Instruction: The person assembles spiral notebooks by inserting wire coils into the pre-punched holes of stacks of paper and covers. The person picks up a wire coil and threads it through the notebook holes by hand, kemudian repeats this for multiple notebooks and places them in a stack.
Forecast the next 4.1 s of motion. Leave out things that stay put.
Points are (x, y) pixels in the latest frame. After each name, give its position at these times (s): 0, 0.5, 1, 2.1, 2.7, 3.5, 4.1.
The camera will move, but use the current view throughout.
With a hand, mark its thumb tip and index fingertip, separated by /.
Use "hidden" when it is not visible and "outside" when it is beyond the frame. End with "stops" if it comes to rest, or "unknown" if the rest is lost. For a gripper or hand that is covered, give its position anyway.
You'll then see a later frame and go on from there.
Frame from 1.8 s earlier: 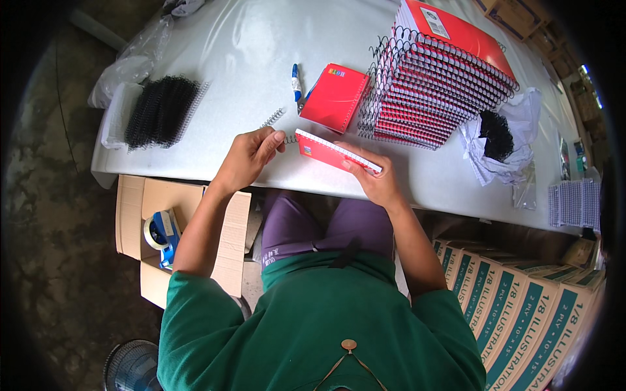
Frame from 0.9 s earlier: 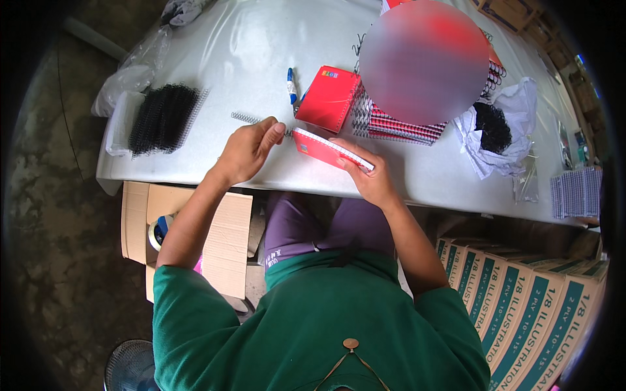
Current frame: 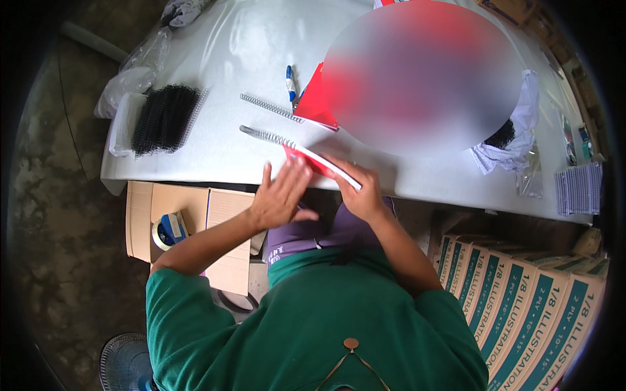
red notebook: (321, 166) (311, 186) (308, 176) (303, 152) (316, 170) (459, 14) (449, 19)
black wire coil: (272, 137) (278, 165) (280, 156) (281, 144) (281, 166) outside outside
left hand: (313, 206)/(298, 156) (304, 199)/(269, 144) (324, 209)/(308, 159) (330, 170)/(334, 153) (329, 181)/(330, 161) (435, 3)/outside (310, 139)/(323, 116)
right hand: (330, 173)/(322, 154) (320, 185)/(305, 170) (313, 181)/(301, 160) (311, 170)/(308, 152) (310, 176)/(307, 156) (509, 41)/(490, 27) (393, 154)/(391, 127)

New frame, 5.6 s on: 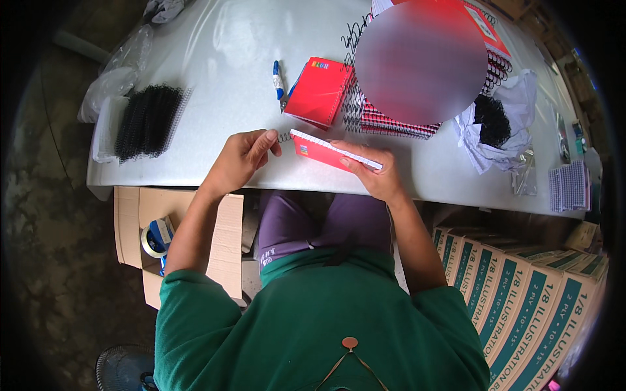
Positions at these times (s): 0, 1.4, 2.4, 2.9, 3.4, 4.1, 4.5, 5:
red notebook: (333, 152) (305, 190) (293, 171) (441, 118) (452, 15) (441, 9) stops
red notebook: (318, 91) (318, 91) (318, 91) (318, 91) (317, 109) (317, 131) (317, 153) (324, 146)
black wire coil: (274, 139) (249, 164) (259, 161) (417, 106) (439, 34) hidden hidden hidden
small bunch of black wire coils: (173, 121) (173, 121) (173, 121) (173, 121) (173, 121) (173, 121) (167, 112) (198, 115)
left hand: (274, 135)/(271, 154) (287, 204)/(252, 151) (312, 183)/(318, 166) (332, 102)/(336, 48) outside/(368, 3) (312, 168)/(321, 141) (178, 107)/(163, 100) (197, 99)/(194, 101)
right hand: (344, 161)/(334, 143) (307, 189)/(293, 166) (298, 178)/(308, 122) (453, 135)/(483, 100) (518, 49)/(499, 30) (350, 172)/(367, 140) (334, 160)/(330, 135) (338, 155)/(329, 135)

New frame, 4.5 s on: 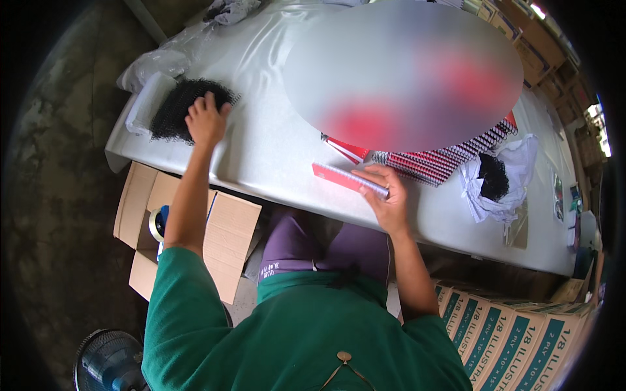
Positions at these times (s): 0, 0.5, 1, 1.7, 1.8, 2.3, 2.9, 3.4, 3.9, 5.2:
red notebook: (347, 180) (354, 176) (352, 174) (345, 187) (339, 197) (330, 201) (328, 193) (330, 186) (329, 181) (487, 85)
black wire coil: hidden hidden (312, 145) (308, 149) (294, 151) (299, 171) (319, 179) (314, 172) (312, 168) (478, 64)
small bunch of black wire coils: (217, 108) (247, 119) (243, 126) stops
left hand: (228, 106)/(215, 95) (251, 105)/(246, 106) (318, 146)/(310, 155) (328, 230)/(322, 176) (326, 225)/(314, 167) (328, 240)/(317, 185) (334, 259)/(341, 210) (352, 200)/(362, 187) (351, 196)/(362, 188) (454, 57)/(434, 52)
right hand: (360, 188)/(362, 167) (364, 185)/(361, 167) (362, 184)/(358, 166) (350, 199)/(349, 179) (347, 205)/(345, 183) (337, 209)/(331, 190) (331, 208)/(331, 184) (334, 198)/(333, 189) (336, 197)/(335, 197) (518, 101)/(504, 94)

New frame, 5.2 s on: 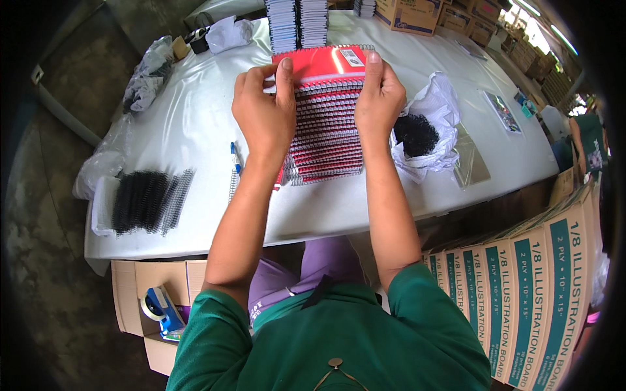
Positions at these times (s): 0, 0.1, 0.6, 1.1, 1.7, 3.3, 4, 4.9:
red notebook: (280, 176) (277, 175) (267, 174) (287, 204) (284, 201) (268, 241) (254, 224) (264, 226)
black wire coil: (234, 183) (234, 183) (234, 183) (228, 188) (232, 194) (234, 225) (243, 217) (242, 227)
left hand: (287, 61)/(272, 67) (286, 66)/(277, 79) (268, 208)/(268, 185) (245, 204)/(239, 188) (236, 193)/(235, 209) (271, 240)/(232, 202) (289, 253)/(280, 224) (274, 223)/(276, 211)
right hand: (373, 54)/(364, 57) (371, 55)/(368, 61) (320, 192)/(320, 178) (296, 209)/(288, 197) (295, 207)/(285, 192) (274, 238)/(257, 226) (270, 235)/(261, 219) (270, 226)/(265, 218)

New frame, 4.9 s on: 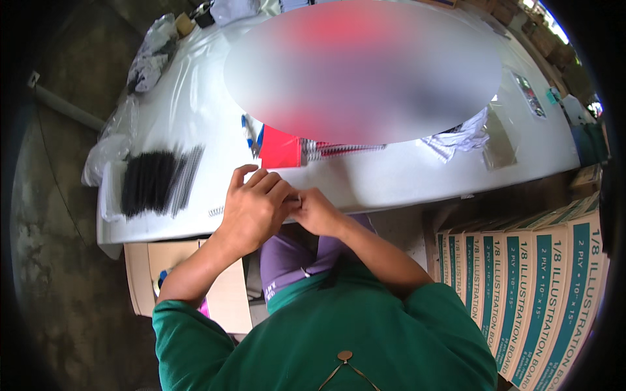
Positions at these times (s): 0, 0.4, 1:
red notebook: (279, 205) outside (344, 21)
black wire coil: (254, 207) (333, 4) (338, 42)
left hand: (290, 203)/(292, 190) (293, 28)/(278, 5) (260, 110)/(262, 91)
right hand: (286, 204)/(280, 196) (421, 21)/outside (450, 102)/(452, 61)

